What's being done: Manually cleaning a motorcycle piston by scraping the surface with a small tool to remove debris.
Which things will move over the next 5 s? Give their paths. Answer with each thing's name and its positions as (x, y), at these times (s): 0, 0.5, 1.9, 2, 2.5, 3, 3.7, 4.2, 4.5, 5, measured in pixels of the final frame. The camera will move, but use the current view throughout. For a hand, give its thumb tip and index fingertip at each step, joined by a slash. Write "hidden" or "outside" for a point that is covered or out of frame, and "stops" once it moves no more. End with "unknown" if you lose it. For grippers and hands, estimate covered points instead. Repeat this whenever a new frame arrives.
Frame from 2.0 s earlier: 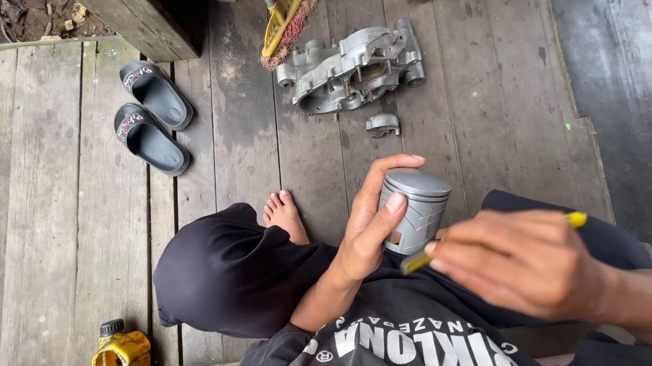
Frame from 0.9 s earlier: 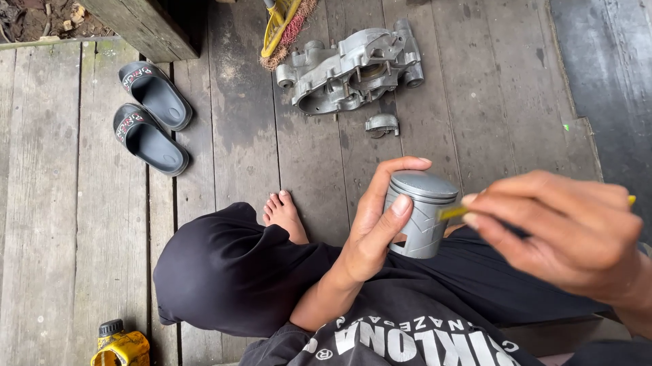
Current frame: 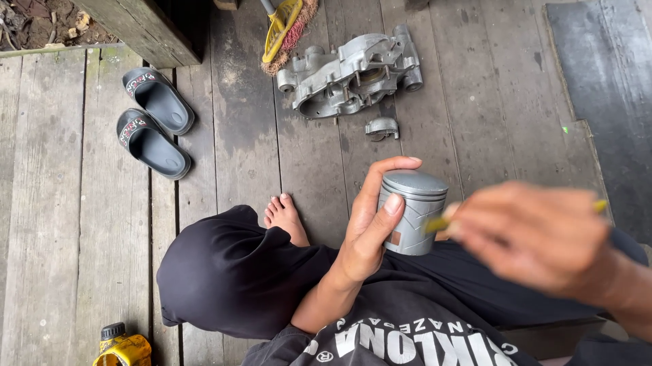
small yellow scraper knife: (511, 216) (522, 202) (494, 244) (524, 209) (513, 212) (510, 221) (517, 205) (519, 205) (504, 219) (492, 229)
left hand: (398, 201)/(415, 162) (400, 203)/(416, 164) (404, 216)/(418, 167) (411, 222)/(422, 169) (403, 221)/(411, 170) (413, 231)/(414, 172) (409, 225)/(409, 158) (399, 204)/(421, 170) (397, 194)/(428, 166) (391, 190)/(414, 149)
right hand: (464, 227)/(458, 216) (470, 207)/(470, 194) (451, 260)/(446, 252) (474, 219)/(477, 204) (466, 222)/(466, 205) (461, 229)/(460, 215) (466, 213)/(467, 198) (469, 211)/(471, 197) (452, 231)/(452, 217) (447, 244)/(441, 231)

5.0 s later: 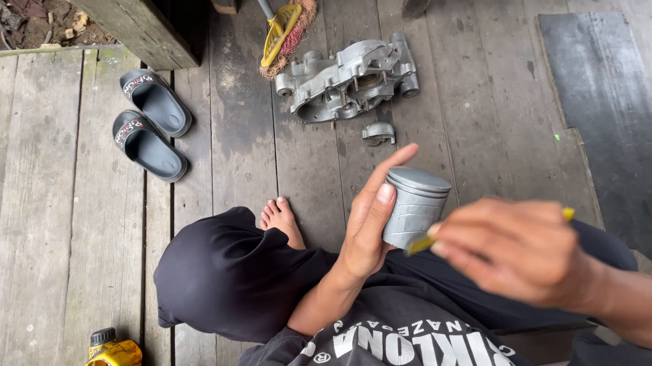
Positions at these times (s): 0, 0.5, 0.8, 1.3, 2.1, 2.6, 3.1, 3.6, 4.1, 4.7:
small yellow scraper knife: (489, 230) (483, 234) (496, 227) (510, 209) (491, 221) (479, 238) (484, 232) (495, 223) (509, 209) (479, 235)
left hand: (390, 191)/(412, 151) (399, 201)/(408, 159) (404, 205)/(419, 164) (399, 201)/(417, 161) (390, 197)/(413, 160) stops
right hand: (445, 244)/(440, 231) (441, 249)/(438, 240) (449, 245)/(448, 235) (461, 220)/(458, 206) (445, 236)/(443, 223) (435, 254)/(433, 245) (441, 246)/(435, 236) (449, 239)/(443, 230) (461, 220)/(458, 206) (439, 252)/(439, 242)

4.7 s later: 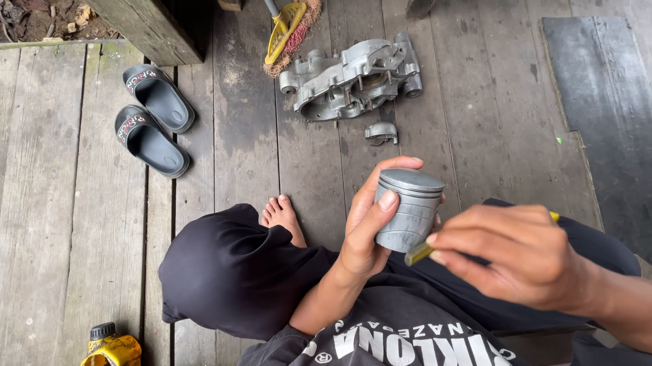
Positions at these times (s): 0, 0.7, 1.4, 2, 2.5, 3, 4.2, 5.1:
gray metal piston: (409, 210) (408, 210) (411, 212) (411, 210) (413, 214) (437, 219) (411, 201) (430, 209)
small yellow scraper knife: (481, 236) (476, 241) (484, 236) (500, 211) (504, 212) (522, 188) (503, 198) (507, 197)
left hand: (392, 198)/(417, 162) (394, 196)/(418, 162) (397, 199)/(421, 165) (399, 200)/(420, 161) (400, 207)/(422, 164) (454, 262)/(445, 167) (438, 229)/(405, 156) (457, 239)/(427, 163)
right hand: (440, 253)/(441, 242) (438, 259)/(436, 246) (444, 255)/(441, 240) (466, 218)/(465, 201) (467, 217)/(468, 202) (499, 196)/(497, 174) (473, 207)/(473, 182) (480, 208)/(479, 184)

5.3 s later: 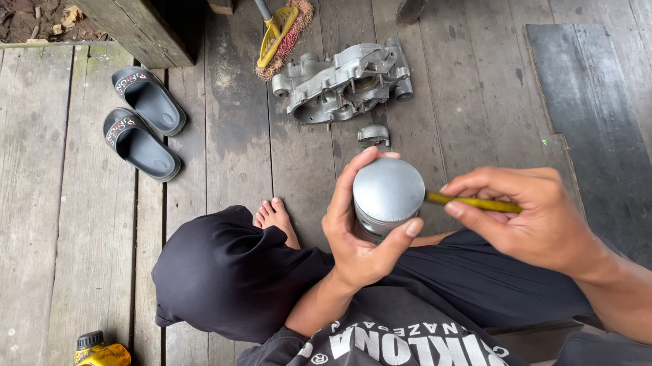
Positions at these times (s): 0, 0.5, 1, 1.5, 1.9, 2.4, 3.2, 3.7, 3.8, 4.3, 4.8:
gray metal piston: (388, 199) (394, 199) (389, 195) (409, 200) (396, 199) (412, 203) (404, 202) (413, 206) (409, 202) (402, 197) (405, 204)
small yellow scraper knife: (483, 204) (506, 190) (478, 207) (491, 202) (496, 197) (495, 200) (489, 203) (492, 200) (490, 215) (490, 206) (492, 204)
left hand: (416, 224)/(372, 152) (425, 227)/(382, 155) (421, 219)/(368, 160) (441, 222)/(399, 167) (430, 221)/(378, 166) (444, 227)/(398, 171) (438, 224)/(388, 168) (446, 231)/(402, 172) (440, 227)/(394, 167) (433, 223)/(388, 163) (438, 230)/(393, 170)
right hand: (456, 215)/(448, 195) (479, 204)/(481, 178) (446, 217)/(441, 204) (464, 205)/(462, 190) (470, 200)/(464, 185) (471, 206)/(470, 190) (463, 208)/(460, 195) (467, 203)/(467, 188) (461, 225)/(459, 207) (459, 213)/(460, 196) (462, 209)/(462, 196)

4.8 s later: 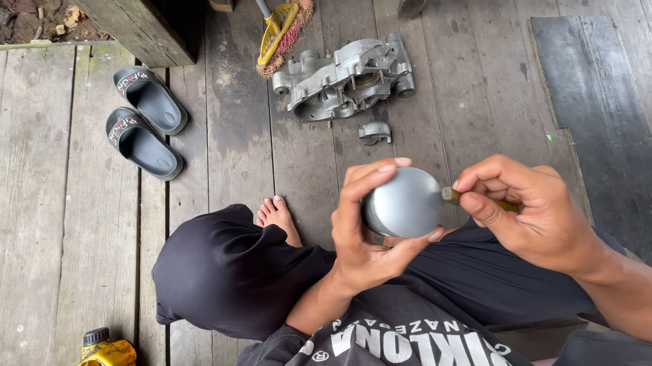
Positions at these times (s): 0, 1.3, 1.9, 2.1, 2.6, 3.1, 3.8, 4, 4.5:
gray metal piston: (403, 202) (420, 214) (415, 219) (414, 211) (424, 213) (416, 214) (413, 223) (408, 220) (417, 221)
small yellow scraper knife: (493, 202) (510, 206) (512, 198) (512, 187) (505, 192) (500, 204) (491, 206) (498, 222) (494, 201)
left hand: (437, 228)/(390, 168) (416, 204)/(431, 168) (415, 210)/(432, 175) (418, 209)/(424, 163) (456, 246)/(424, 160) (451, 241)/(407, 179) (451, 246)/(409, 182) (447, 244)/(404, 180) (424, 229)/(421, 161)
right hand: (462, 207)/(462, 194) (481, 230)/(493, 207) (483, 221)/(507, 201) (472, 207)/(491, 187) (467, 198)/(480, 192) (468, 225)/(477, 214) (464, 218)/(477, 232) (474, 239)/(484, 239) (465, 228)/(481, 213)

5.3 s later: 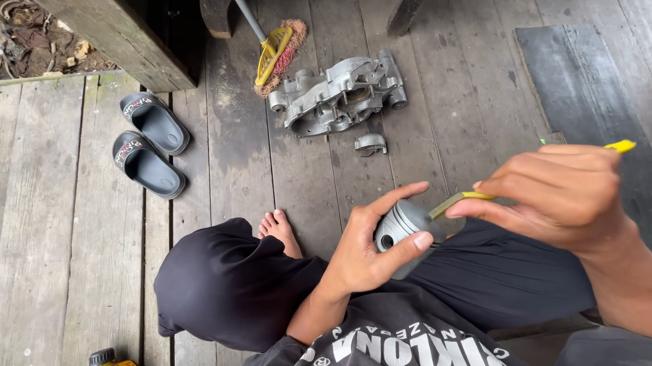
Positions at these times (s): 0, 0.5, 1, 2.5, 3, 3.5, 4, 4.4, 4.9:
gray metal piston: (407, 237) (403, 229) (403, 233) (391, 231) (395, 233) (387, 227) (376, 224) (384, 225) (385, 226)
small yellow scraper knife: (528, 178) (496, 210) (526, 159) (470, 214) (466, 228) (470, 225) (446, 242) (458, 220) (460, 232)
left hand: (424, 243)/(427, 191) (414, 226)/(416, 181) (409, 232)/(419, 183) (389, 239)/(401, 179) (396, 242)/(404, 183) (383, 226)/(389, 176) (365, 223)/(374, 173) (374, 213)/(388, 175) (373, 210)/(394, 177)
right hand: (455, 204)/(489, 192) (435, 250)/(462, 233) (484, 172)/(510, 158) (440, 223)/(453, 226) (435, 242)/(454, 239) (443, 240)/(441, 218) (421, 253)/(407, 240) (438, 227)/(427, 216) (431, 242)/(413, 231)

